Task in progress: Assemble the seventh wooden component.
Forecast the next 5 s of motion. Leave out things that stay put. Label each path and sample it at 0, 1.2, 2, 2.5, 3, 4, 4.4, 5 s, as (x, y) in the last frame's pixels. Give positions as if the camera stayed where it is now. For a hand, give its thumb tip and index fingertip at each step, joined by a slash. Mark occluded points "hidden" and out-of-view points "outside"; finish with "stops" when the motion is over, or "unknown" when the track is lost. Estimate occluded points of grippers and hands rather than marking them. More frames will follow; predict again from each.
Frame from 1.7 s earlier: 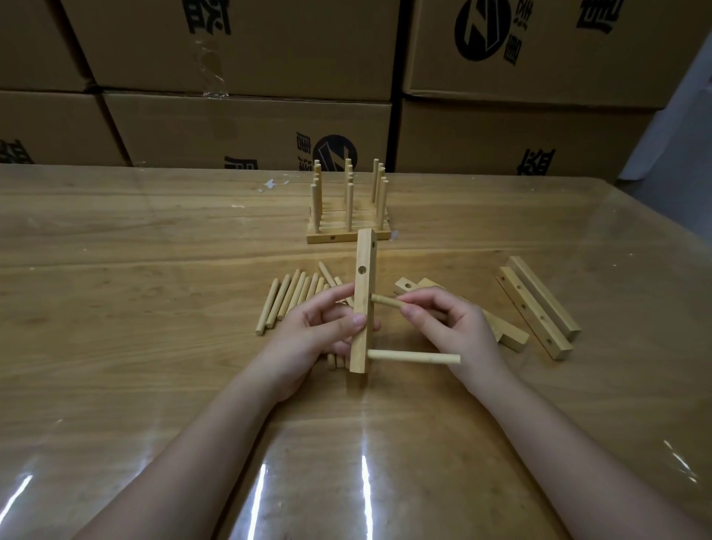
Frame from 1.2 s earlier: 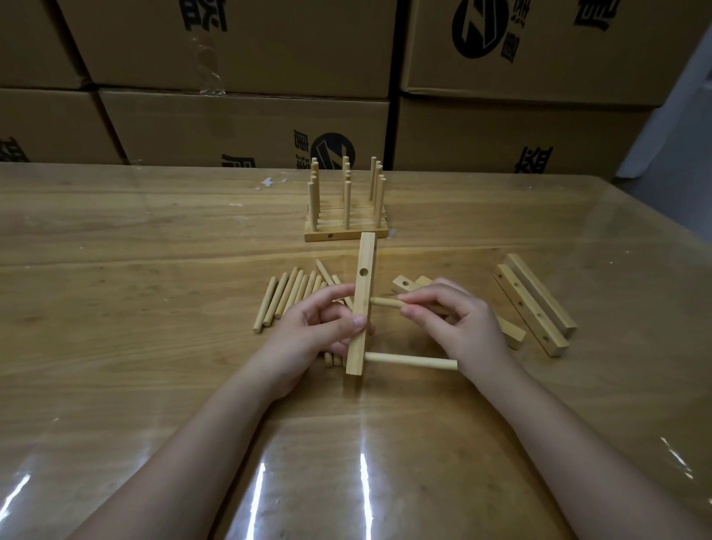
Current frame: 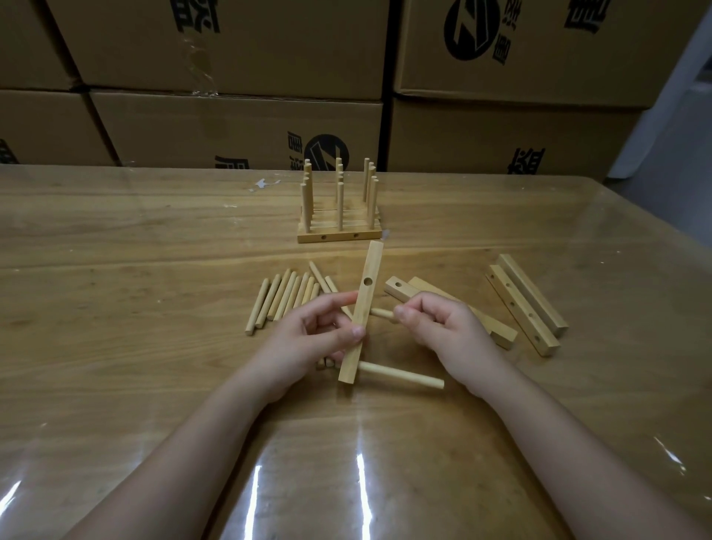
drilled wooden bar with peg: (362, 312) (341, 297) (312, 275) (305, 274) (313, 275) (320, 283) (328, 292) (330, 296)
round wooden dowel: (407, 320) (390, 291) (353, 247) (344, 244) (354, 250) (367, 269) (374, 294) (378, 303)
round wooden dowel: hidden hidden (339, 301) (348, 299) (388, 339) (402, 287) (408, 260) (396, 275)
left hand: (358, 337)/(365, 295) (341, 313)/(340, 283) (315, 281)/(327, 276) (306, 280)/(322, 274) (311, 282)/(323, 274) (320, 291)/(336, 281) (319, 296)/(340, 275) (326, 298)/(344, 273)
right hand: (393, 308)/(392, 324) (424, 289)/(418, 297) (362, 352)/(344, 316) (363, 349)/(346, 311) (393, 314)/(408, 339) (439, 276)/(428, 282) (427, 283)/(415, 271) (414, 291)/(407, 282)

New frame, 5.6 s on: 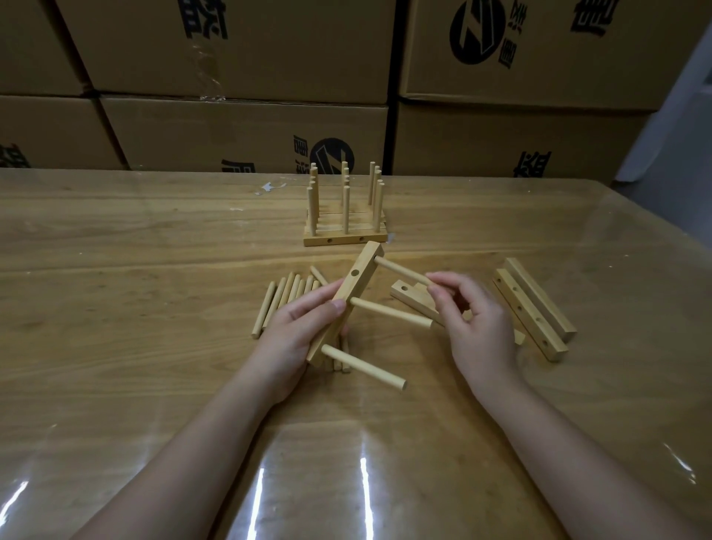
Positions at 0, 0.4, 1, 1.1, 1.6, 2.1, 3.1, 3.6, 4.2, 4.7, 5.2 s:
drilled wooden bar with peg: (345, 303) (346, 306) (348, 310) (348, 310) (351, 312) (352, 314) (354, 316) (355, 318) (356, 314) (347, 308) (340, 304)
round wooden dowel: (392, 312) (393, 314) (394, 318) (394, 320) (397, 324) (399, 326) (400, 332) (401, 334) (402, 331) (390, 320) (386, 302)
round wooden dowel: (412, 274) (411, 276) (415, 278) (415, 279) (417, 282) (417, 284) (420, 292) (421, 295) (420, 291) (420, 280) (406, 264)
left hand: (343, 308)/(356, 281) (344, 311)/(356, 283) (345, 314)/(359, 285) (347, 314)/(361, 286) (350, 318)/(364, 288) (349, 319)/(365, 290) (356, 323)/(370, 294) (355, 321)/(368, 296) (357, 316)/(369, 287) (343, 308)/(362, 292) (336, 299)/(353, 285)
right hand: (433, 289)/(424, 275) (434, 288)/(428, 275) (440, 283)/(432, 276) (440, 283)/(432, 274) (440, 284)/(432, 279) (441, 286)/(432, 284) (434, 295)/(434, 311) (432, 293)/(432, 324) (430, 288)/(419, 314) (452, 281)/(451, 283) (411, 304)/(414, 300)

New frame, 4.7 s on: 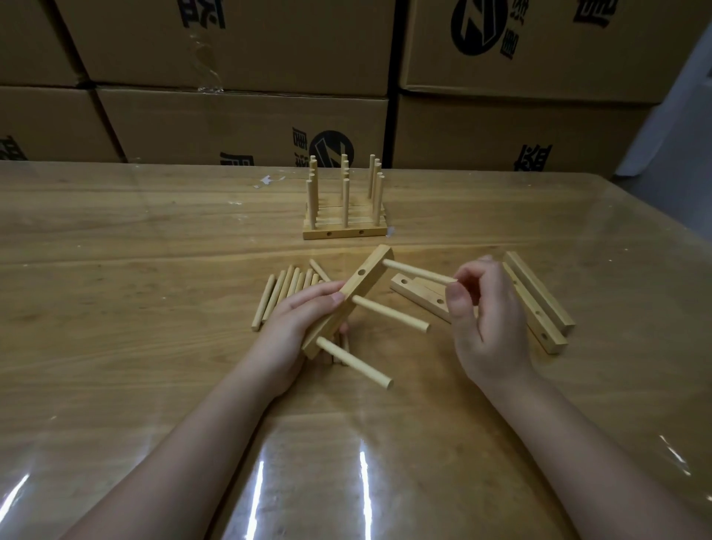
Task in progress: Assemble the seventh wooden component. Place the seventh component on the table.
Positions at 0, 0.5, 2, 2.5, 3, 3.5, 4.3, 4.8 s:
drilled wooden bar with peg: (347, 301) (341, 297) (334, 291) (330, 288) (324, 280) (320, 286) (344, 274) (357, 253)
round wooden dowel: (390, 313) (386, 294) (378, 286) (373, 284) (366, 267) (312, 234) (348, 231) (351, 217)
round wooden dowel: (421, 273) (406, 256) (394, 245) (387, 241) (369, 222) (296, 209) (305, 217) (313, 215)
left hand: (343, 300)/(362, 285) (336, 292)/(353, 278) (329, 287)/(343, 277) (323, 281)/(339, 274) (318, 274)/(325, 258) (311, 270)/(302, 245) (333, 286)/(285, 247) (341, 299)/(334, 259)
right hand: (452, 274)/(451, 275) (411, 297)/(414, 293) (373, 333)/(374, 320) (371, 318)/(384, 339) (368, 321)/(373, 330) (324, 352)/(335, 340) (389, 294)/(394, 277) (401, 252)/(403, 245)

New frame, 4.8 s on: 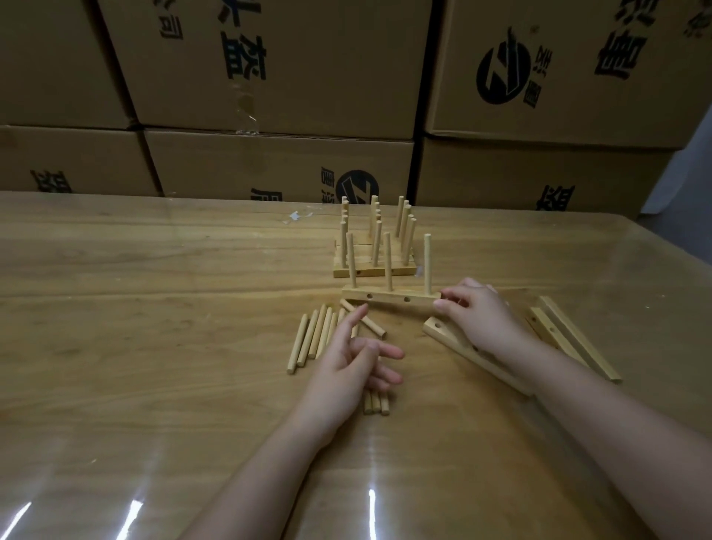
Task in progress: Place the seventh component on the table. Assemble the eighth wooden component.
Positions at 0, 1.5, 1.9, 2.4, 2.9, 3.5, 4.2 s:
drilled wooden bar with peg: (392, 296) (376, 279) stops
round wooden dowel: (388, 262) (378, 250) stops
drilled wooden bar: (476, 356) (476, 356) (476, 356) (476, 356) (455, 345) (453, 340) (409, 351)
left hand: (377, 344)/(370, 303) (384, 347)/(374, 302) (381, 351)/(388, 321) (374, 345)/(374, 313) (376, 343)/(374, 313) (376, 342)/(382, 319) (395, 352)/(406, 342)
right hand: (433, 295)/(434, 287) (412, 274)/(419, 267) (425, 269)/(427, 273) (463, 356)/(483, 327) (442, 346)/(466, 343) (452, 344)/(462, 338) (428, 357)/(442, 305)

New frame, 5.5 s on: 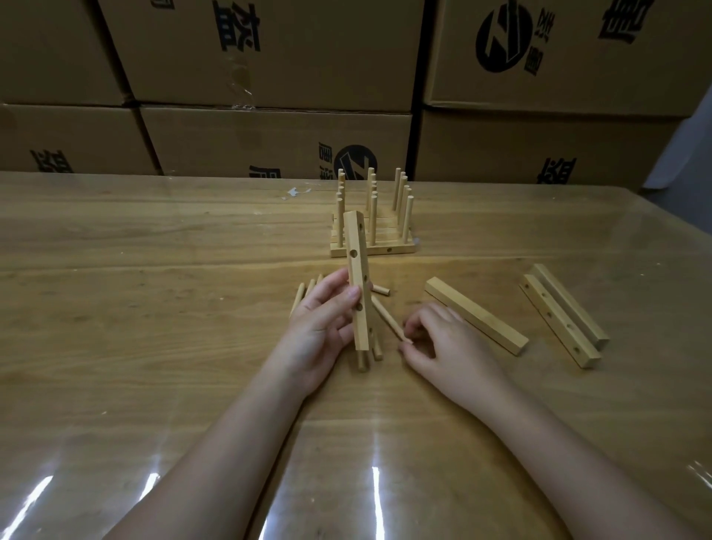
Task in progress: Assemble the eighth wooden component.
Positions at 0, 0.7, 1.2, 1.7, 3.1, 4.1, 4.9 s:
drilled wooden bar: (358, 282) (362, 293) (370, 303) (376, 309) (380, 315) (384, 319) (380, 313)
round wooden dowel: (388, 320) (431, 291) (436, 276) (434, 286) (462, 292) (451, 296) (441, 283)
left hand: (362, 293)/(367, 269) (353, 291)/(372, 270) (360, 295)/(379, 274) (370, 298)/(389, 277) (377, 301)/(390, 286) (385, 307)/(397, 290) (379, 300)/(391, 283)
right hand: (395, 342)/(401, 332) (454, 289)/(437, 292) (451, 284)/(445, 276) (441, 293)/(438, 284) (443, 292)/(440, 284) (435, 292)/(427, 279) (457, 281)/(456, 276)

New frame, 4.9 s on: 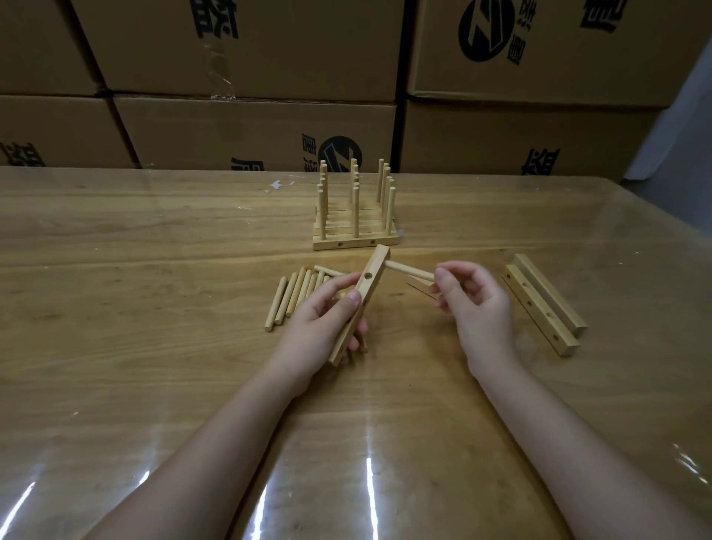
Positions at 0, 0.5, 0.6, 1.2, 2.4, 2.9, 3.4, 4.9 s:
drilled wooden bar: (359, 305) (355, 304) (357, 304) (356, 305) (354, 306) (349, 301) (318, 286) (330, 291)
round wooden dowel: (422, 274) (417, 272) (417, 273) (418, 274) (415, 271) (404, 258) (338, 216) (366, 229)
round wooden dowel: (362, 340) (362, 340) (362, 340) (362, 340) (362, 340) (362, 340) (362, 340) (444, 267)
left hand: (359, 293)/(371, 275) (355, 291)/(366, 273) (355, 291)/(366, 273) (356, 292)/(365, 273) (352, 291)/(363, 269) (347, 283)/(355, 266) (312, 270)/(338, 278) (327, 274)/(346, 278)
right hand: (438, 272)/(436, 267) (434, 273)/(427, 289) (436, 275)/(426, 289) (441, 271)/(434, 306) (440, 271)/(435, 292) (444, 269)/(428, 281) (369, 344)/(348, 341) (431, 287)/(430, 259)

